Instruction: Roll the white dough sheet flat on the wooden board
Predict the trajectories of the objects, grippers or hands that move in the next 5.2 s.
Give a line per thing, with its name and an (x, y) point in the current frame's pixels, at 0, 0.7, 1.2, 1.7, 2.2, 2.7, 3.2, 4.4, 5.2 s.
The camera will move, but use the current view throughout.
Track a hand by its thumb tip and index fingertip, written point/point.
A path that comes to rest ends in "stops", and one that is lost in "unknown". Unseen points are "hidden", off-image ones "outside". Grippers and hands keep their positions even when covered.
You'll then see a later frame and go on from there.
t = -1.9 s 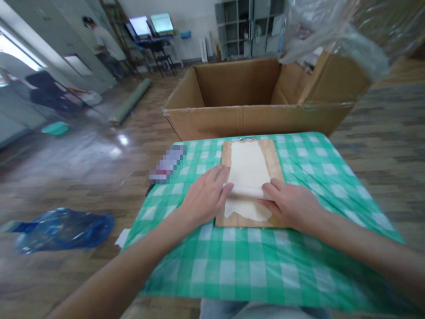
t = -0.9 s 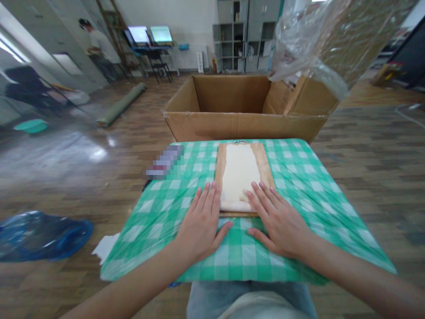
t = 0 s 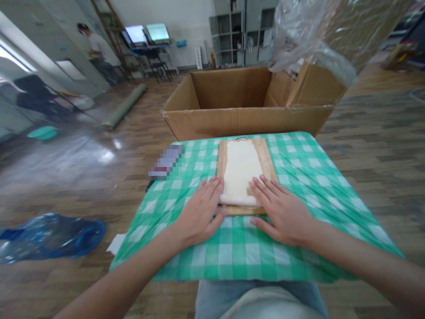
pale wooden rolling pin: (238, 200) (237, 199) (237, 206) (236, 205) (236, 203) (239, 193) (238, 195) (239, 201) (239, 188)
left hand: (223, 210)/(227, 182) (224, 209)/(225, 181) (225, 224)/(223, 189) (225, 221)/(223, 188) (228, 219)/(224, 185) (231, 201)/(223, 175) (231, 201)/(222, 179) (232, 213)/(221, 183) (229, 184)/(221, 168)
right hand: (251, 219)/(249, 186) (250, 221)/(249, 186) (252, 233)/(248, 193) (251, 233)/(247, 193) (250, 233)/(249, 194) (254, 203)/(251, 180) (255, 194)/(250, 175) (255, 221)/(254, 185) (250, 188)/(250, 167)

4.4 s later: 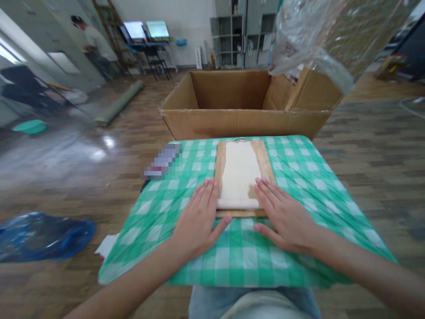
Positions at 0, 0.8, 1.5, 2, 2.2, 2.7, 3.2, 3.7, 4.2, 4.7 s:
pale wooden rolling pin: (238, 204) (238, 191) (239, 194) (239, 199) (238, 185) (239, 194) (239, 184) (242, 179) (245, 187) (242, 180)
left hand: (230, 216)/(219, 185) (228, 187)/(220, 170) (232, 194)/(220, 173) (234, 210)/(224, 180) (233, 175)/(223, 160) (234, 198)/(224, 173) (235, 174)/(225, 158) (237, 162)/(226, 149) (237, 185)/(227, 165) (237, 174)/(229, 155)
right hand: (253, 225)/(253, 188) (248, 191)/(249, 170) (251, 200)/(253, 174) (250, 220)/(252, 181) (246, 179)/(251, 161) (248, 210)/(252, 176) (247, 178)/(249, 160) (250, 169)/(253, 154) (253, 195)/(255, 170) (249, 178)/(249, 160)

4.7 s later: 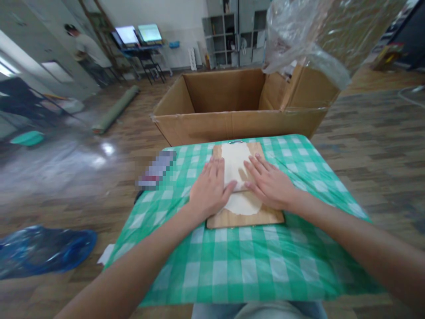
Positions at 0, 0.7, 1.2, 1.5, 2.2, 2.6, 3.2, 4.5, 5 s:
pale wooden rolling pin: (239, 186) (234, 178) (232, 170) (236, 184) (235, 173) (234, 165) (233, 173) (232, 172) (240, 205)
left hand: (233, 180)/(224, 160) (229, 160)/(219, 146) (227, 151)/(219, 152) (232, 178)/(224, 160) (232, 165)/(228, 149) (232, 156)/(225, 144) (230, 162)/(222, 148) (205, 206)/(209, 205) (217, 211)/(220, 204)
right hand: (245, 184)/(245, 164) (239, 168)/(240, 152) (237, 156)/(233, 151) (237, 184)/(239, 162) (238, 162)/(242, 150) (237, 150)/(241, 142) (234, 169)/(239, 152) (249, 172)/(247, 171) (256, 214)/(253, 208)

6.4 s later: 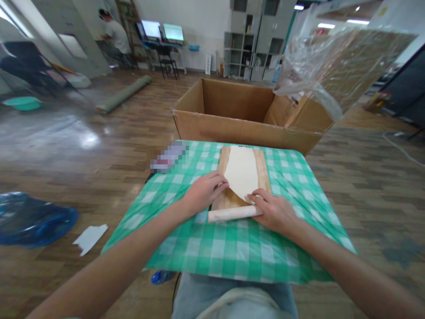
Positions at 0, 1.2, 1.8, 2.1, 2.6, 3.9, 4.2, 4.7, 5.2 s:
pale wooden rolling pin: (238, 213) (240, 205) (238, 208) (238, 218) (237, 231) (242, 172) (243, 180) (242, 177) (242, 169)
white dough sheet: (242, 173) (244, 168) (243, 170) (244, 174) (245, 182) stops
left hand: (227, 185)/(227, 188) (226, 185)/(233, 183) (224, 193)/(234, 190) (226, 198)/(234, 195) (227, 207)/(232, 206) (240, 165)/(233, 152) (240, 184)/(232, 164) (239, 175)/(231, 158) (241, 157)/(232, 149)
right hand: (254, 209)/(248, 199) (261, 197)/(255, 196) (259, 201)/(251, 196) (259, 208)/(252, 203) (260, 219)/(253, 215) (249, 166)/(252, 154) (247, 187)/(253, 169) (247, 178)/(252, 162) unknown

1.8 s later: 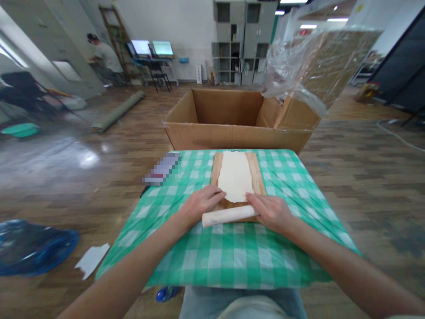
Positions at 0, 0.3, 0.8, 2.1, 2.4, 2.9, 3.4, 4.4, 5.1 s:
pale wooden rolling pin: (234, 214) (234, 224) (233, 239) (236, 177) (237, 185) (236, 183) (236, 174) (235, 171) (235, 167)
white dough sheet: (235, 175) (236, 179) (237, 188) stops
left hand: (218, 200)/(228, 196) (220, 206)/(228, 202) (222, 215)/(227, 213) (233, 170)/(226, 158) (234, 189)/(225, 171) (232, 180)/(223, 164) (234, 162)/(225, 155) (232, 163)/(225, 152) unknown
right hand: (254, 205)/(246, 201) (254, 212)/(247, 208) (255, 224)/(248, 220) (242, 171)/(244, 158) (241, 192)/(247, 173) (240, 182)/(245, 166) unknown

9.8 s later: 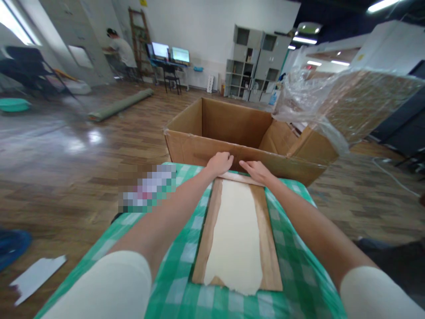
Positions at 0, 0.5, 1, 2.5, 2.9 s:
pale wooden rolling pin: (240, 179) (238, 174) (254, 173) (307, 134) (272, 265)
white dough sheet: (235, 231) (235, 231) (235, 230) (300, 180) (247, 236)
left hand: (234, 158)/(230, 163) (201, 166)/(205, 168) (228, 186)/(226, 180) (257, 130)/(251, 133) (223, 284)/(228, 290)
right hand: (241, 161)/(244, 170) (239, 178)/(242, 178) (249, 184)/(252, 184) (281, 137)/(287, 135) (267, 281)/(271, 285)

